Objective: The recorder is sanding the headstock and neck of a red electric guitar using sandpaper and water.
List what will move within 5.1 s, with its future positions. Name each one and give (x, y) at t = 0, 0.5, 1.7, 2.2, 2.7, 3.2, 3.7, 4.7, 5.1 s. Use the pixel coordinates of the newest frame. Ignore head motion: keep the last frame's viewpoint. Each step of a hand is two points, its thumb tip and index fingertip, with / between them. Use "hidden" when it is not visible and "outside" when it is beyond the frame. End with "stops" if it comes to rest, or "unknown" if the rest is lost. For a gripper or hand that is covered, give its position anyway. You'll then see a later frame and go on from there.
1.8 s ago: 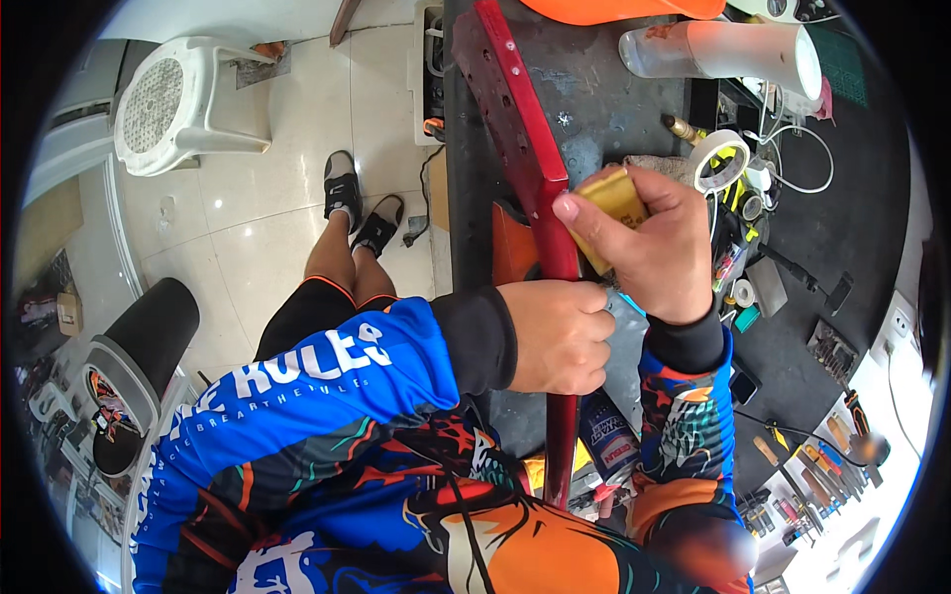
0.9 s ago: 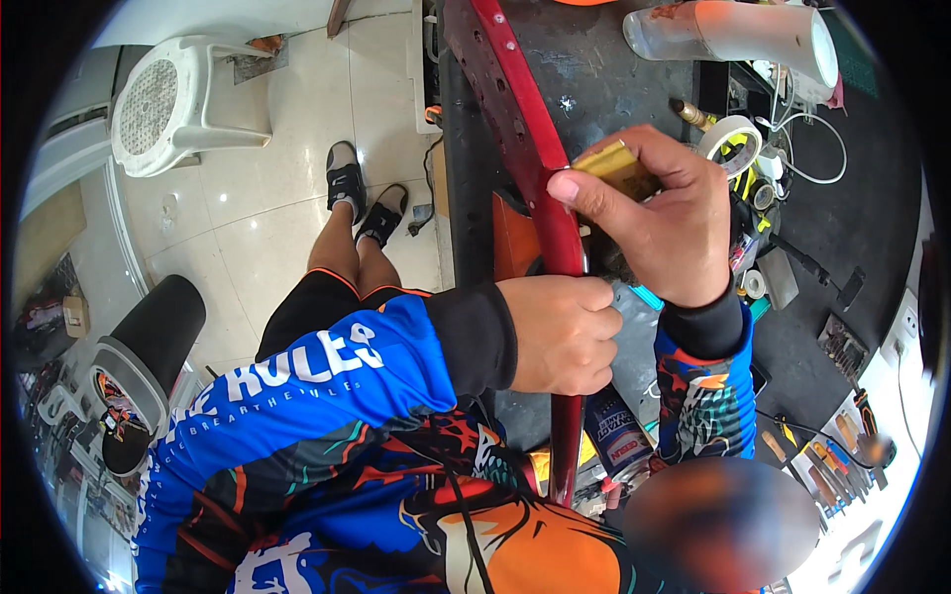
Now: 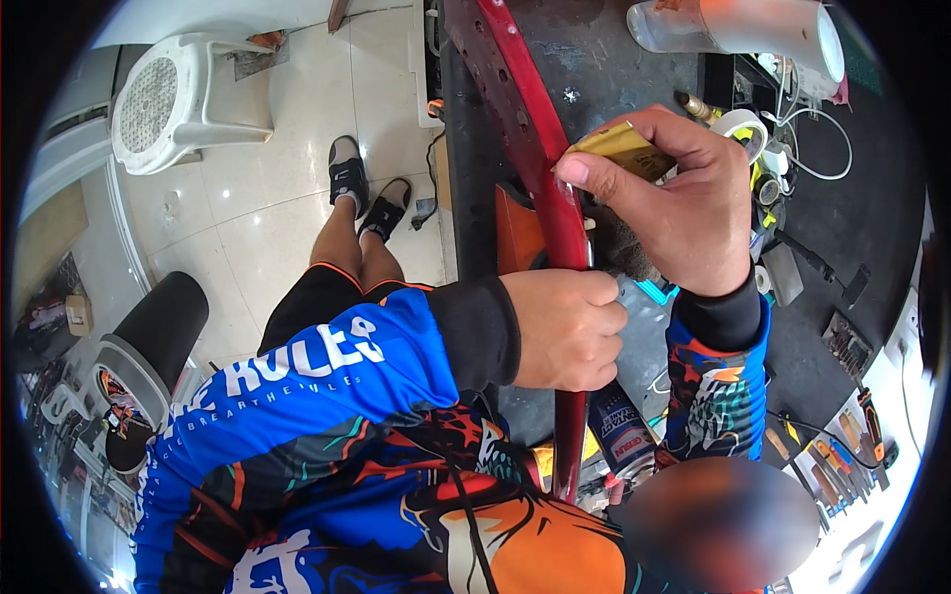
red electric guitar: (566, 238) (566, 240) (567, 238) (567, 240) (568, 238) (574, 238) (596, 240) (623, 238) (626, 239)
folded yellow sandpaper: (620, 154) (624, 162) (629, 160) (628, 173) (630, 160) (626, 167) (636, 171) (653, 170) (653, 173)
left hand: (586, 358)/(576, 353) (580, 358)/(575, 353) (582, 354)/(577, 353) (582, 355)/(576, 353) (581, 357)/(577, 354) (586, 356)/(582, 352) (592, 359)/(587, 352) (607, 349)/(601, 345) (608, 355)/(601, 352)
right hand: (564, 167)/(589, 145) (566, 180)/(584, 156) (577, 172)/(595, 157) (568, 186)/(591, 168) (576, 172)/(596, 159) (574, 184)/(600, 162) (584, 182)/(616, 171) (603, 181)/(638, 167) (597, 189)/(632, 167)

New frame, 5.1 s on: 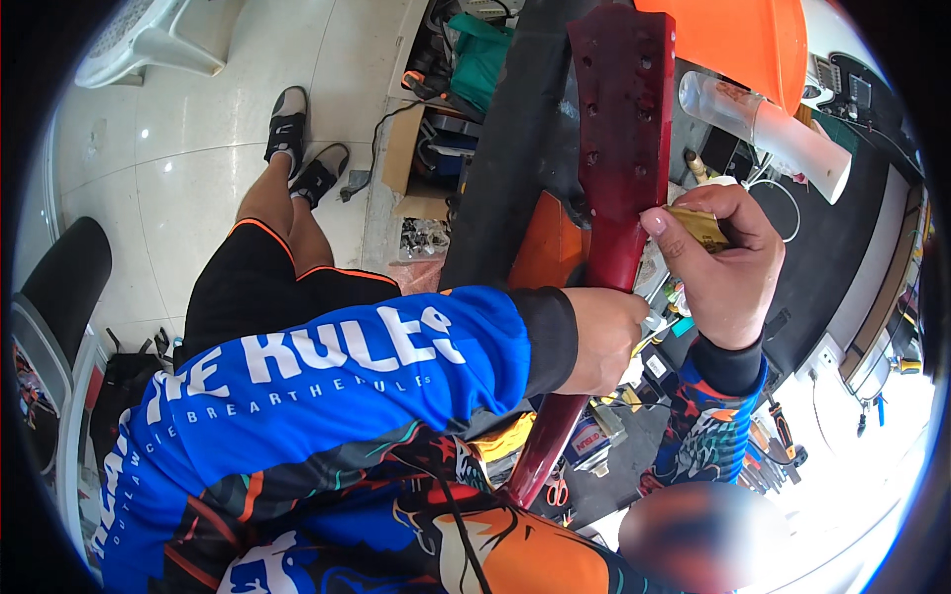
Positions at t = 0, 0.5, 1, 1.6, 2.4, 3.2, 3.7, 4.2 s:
folded yellow sandpaper: (695, 229) (683, 238) (692, 230) (700, 232) (701, 230) (720, 240) (711, 234) (711, 228)
right hand: (645, 225)/(676, 216) (639, 236)/(669, 225) (642, 228)/(675, 221) (651, 220)/(687, 216) (653, 220)/(688, 213) (671, 234)/(698, 222) (660, 231)/(693, 216) (671, 223)/(693, 207)

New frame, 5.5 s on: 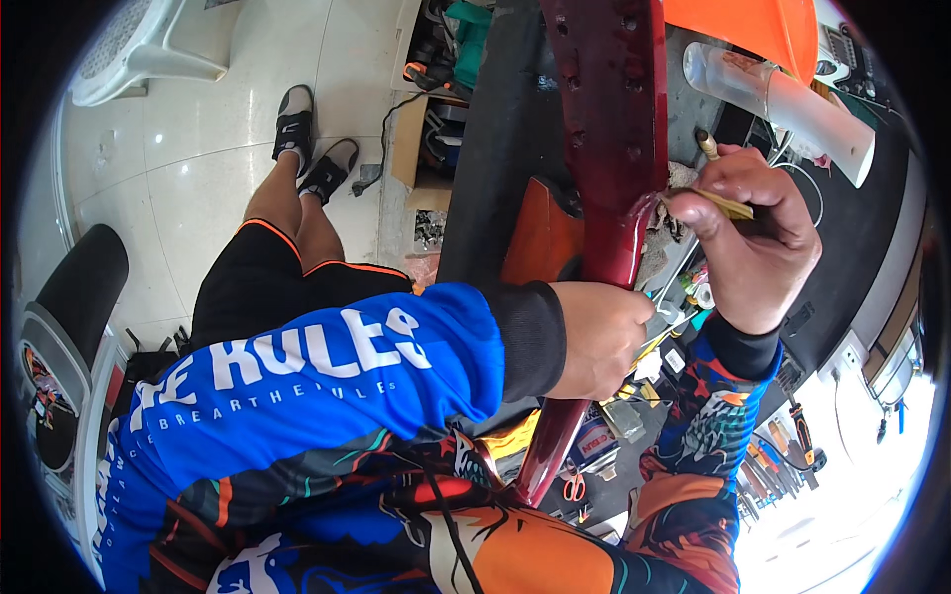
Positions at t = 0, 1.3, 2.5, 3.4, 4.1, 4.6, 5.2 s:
red electric guitar: (611, 252) (604, 253) (597, 253) (585, 261) (578, 269) (576, 271) (574, 286)
folded yellow sandpaper: (721, 205) (709, 195) (679, 224) (664, 187) (664, 163) (656, 160) (659, 183)
left hand: (583, 364)/(577, 359) (588, 362)/(575, 360) (579, 366)/(575, 357) (576, 371)/(571, 365) (571, 378)/(569, 366) (572, 377)/(571, 368) (569, 385)/(572, 374)
right hand: (670, 203)/(715, 192) (659, 197)/(710, 189) (632, 232)/(675, 203) (641, 163)/(643, 187) (633, 135)/(644, 159) (619, 129)/(642, 160) (621, 159)/(635, 177)

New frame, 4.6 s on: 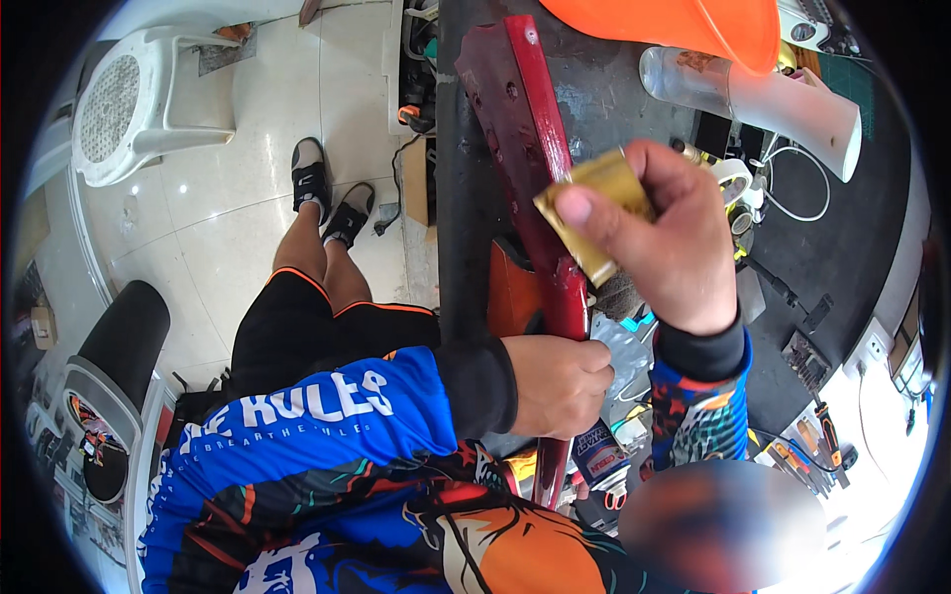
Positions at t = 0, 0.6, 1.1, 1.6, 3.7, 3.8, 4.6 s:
red electric guitar: (565, 307) (566, 320) (573, 334) (575, 335) (576, 345) stops
folded yellow sandpaper: (597, 209) (606, 231) (587, 129) (596, 147) (597, 112) (593, 101) (615, 233)
left hand: (567, 407)/(565, 398) (565, 415)/(568, 403) (563, 422)/(568, 406) stops
right hand: (549, 191)/(589, 209) (558, 220)/(585, 226) (536, 146)/(565, 149) (560, 140)/(560, 147) (546, 117)/(568, 141) (547, 102)/(566, 130) (563, 222)/(584, 234)

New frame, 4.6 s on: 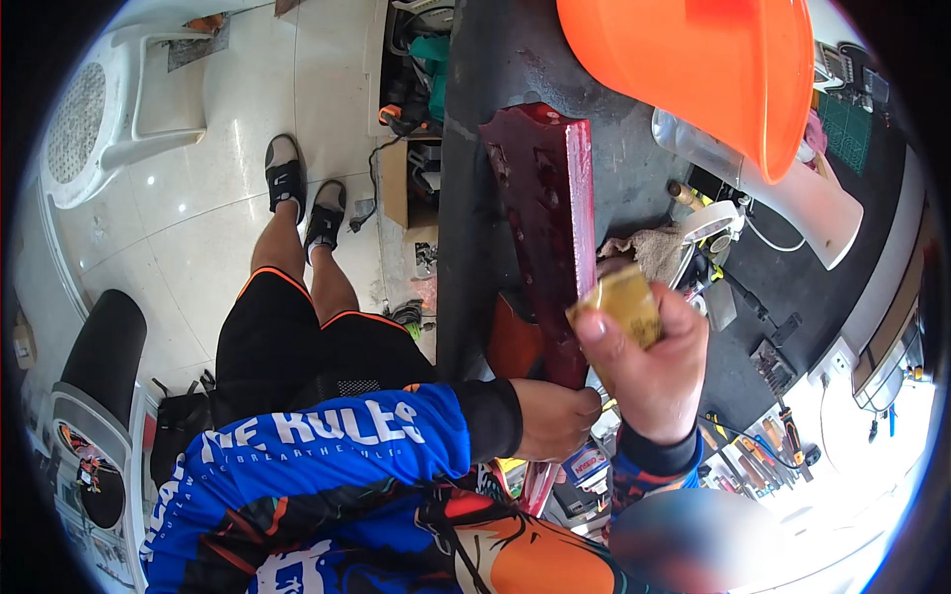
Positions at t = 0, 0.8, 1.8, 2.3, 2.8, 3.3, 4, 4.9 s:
folded yellow sandpaper: (620, 307) (620, 216) (677, 338) (631, 304) (622, 289) (624, 274) (620, 195) (614, 184)
right hand: (576, 299)/(590, 300) (578, 226)/(589, 216) (659, 353)/(648, 329) (611, 302)/(612, 286) (578, 272)/(592, 269) (576, 259)/(591, 254) (571, 200)/(590, 207) (578, 189)/(580, 201)

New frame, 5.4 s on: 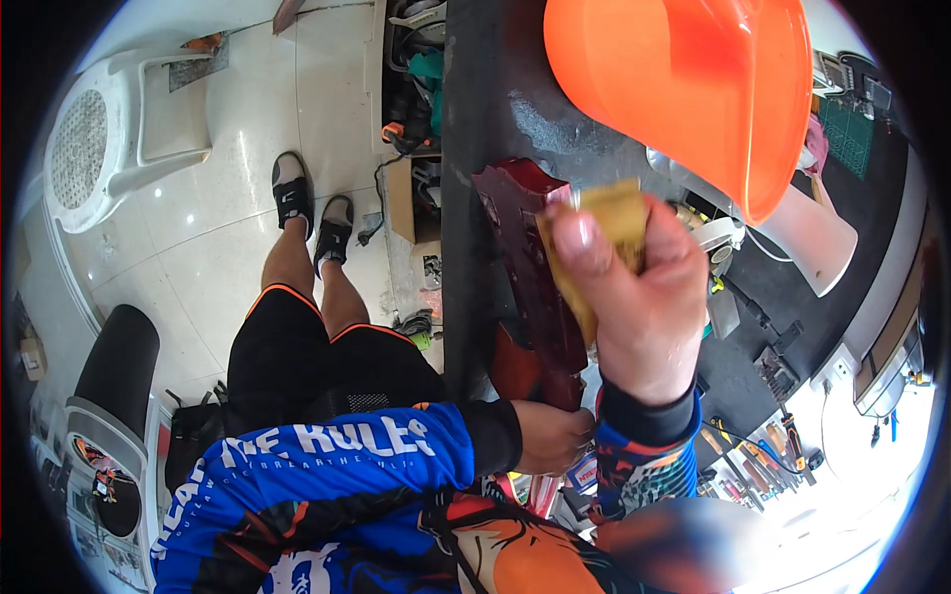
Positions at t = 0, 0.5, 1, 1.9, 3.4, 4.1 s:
folded yellow sandpaper: (602, 241) (596, 271) (600, 315) (602, 299) (601, 293) (598, 226)
right hand: (561, 250)/(570, 249) (561, 261)/(566, 263) (560, 278)/(563, 281) (552, 248)/(564, 263) (553, 254)/(565, 265) (558, 222)/(562, 236)

